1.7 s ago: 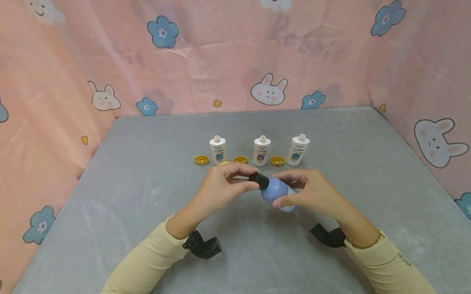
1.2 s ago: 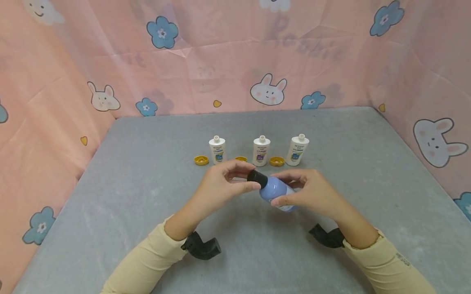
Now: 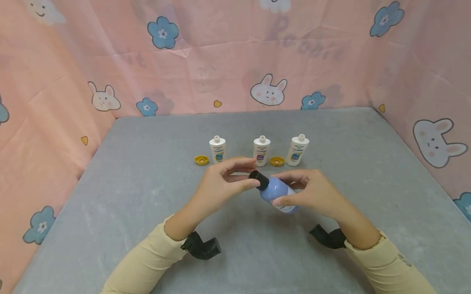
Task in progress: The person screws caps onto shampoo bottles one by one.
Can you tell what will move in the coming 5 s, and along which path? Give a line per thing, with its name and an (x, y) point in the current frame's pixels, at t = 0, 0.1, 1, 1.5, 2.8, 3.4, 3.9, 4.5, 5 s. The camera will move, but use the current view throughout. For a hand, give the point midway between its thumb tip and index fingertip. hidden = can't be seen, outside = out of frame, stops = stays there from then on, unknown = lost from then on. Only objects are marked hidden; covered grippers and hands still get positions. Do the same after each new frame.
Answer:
left hand: (265, 173) (264, 174) (263, 174) (263, 178) (264, 178) (264, 181) (264, 180) (265, 183) (263, 179)

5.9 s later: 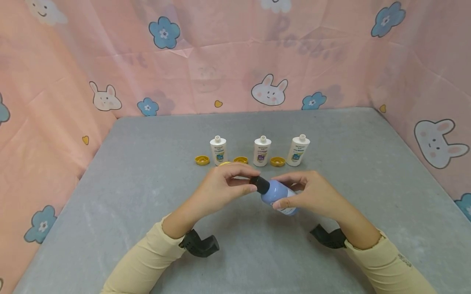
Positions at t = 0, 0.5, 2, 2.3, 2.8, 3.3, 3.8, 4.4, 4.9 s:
blue bottle: (279, 197) (278, 197) (277, 197) (277, 197) (277, 197) (279, 196) (278, 199) (275, 192) (274, 188)
black cap: (261, 184) (260, 185) (259, 187) (260, 185) (259, 184) (261, 184) (263, 186) (263, 178) (268, 173)
left hand: (265, 182) (265, 182) (267, 185) (266, 182) (266, 182) (267, 182) (270, 182) (272, 177) (278, 171)
right hand: (277, 192) (277, 193) (276, 194) (276, 194) (276, 193) (277, 192) (278, 195) (276, 188) (278, 182)

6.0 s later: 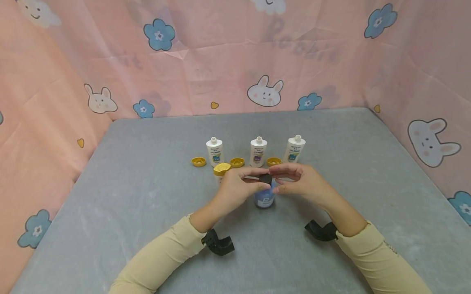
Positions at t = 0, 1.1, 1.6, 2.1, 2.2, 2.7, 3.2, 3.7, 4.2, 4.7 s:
left hand: (277, 179) (265, 163) (226, 139) (205, 137) (203, 138) (199, 142) (201, 150) (207, 157) stops
right hand: (277, 179) (281, 170) (270, 137) (241, 121) (235, 120) (222, 131) (219, 140) (219, 147) stops

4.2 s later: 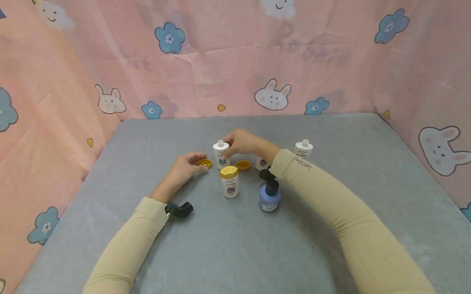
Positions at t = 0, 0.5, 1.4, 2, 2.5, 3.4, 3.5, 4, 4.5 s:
white shampoo bottle with teal label: (222, 155) (222, 154) (239, 129) (267, 137) (277, 148) (280, 157) (280, 157) (278, 163) (273, 172)
gold oval cap: (205, 164) (205, 165) (206, 146) (222, 143) (232, 147) (242, 145) (241, 145) (239, 147) (242, 150)
left hand: (215, 162) (215, 162) (217, 145) (231, 144) (241, 146) (247, 146) stops
right hand: (226, 154) (227, 152) (246, 122) (272, 128) (283, 139) (284, 147) (284, 148) (276, 153) (270, 162)

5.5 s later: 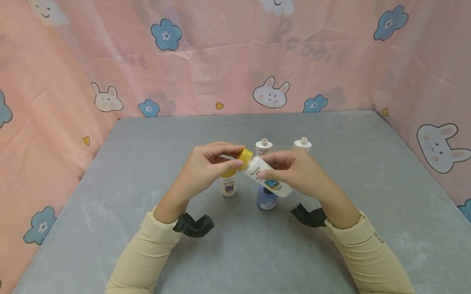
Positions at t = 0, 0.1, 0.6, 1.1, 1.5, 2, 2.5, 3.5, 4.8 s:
gold oval cap: (244, 158) (245, 159) (247, 165) (245, 169) (245, 164) stops
left hand: (250, 157) (250, 158) (253, 164) (253, 167) (245, 154) (251, 162) stops

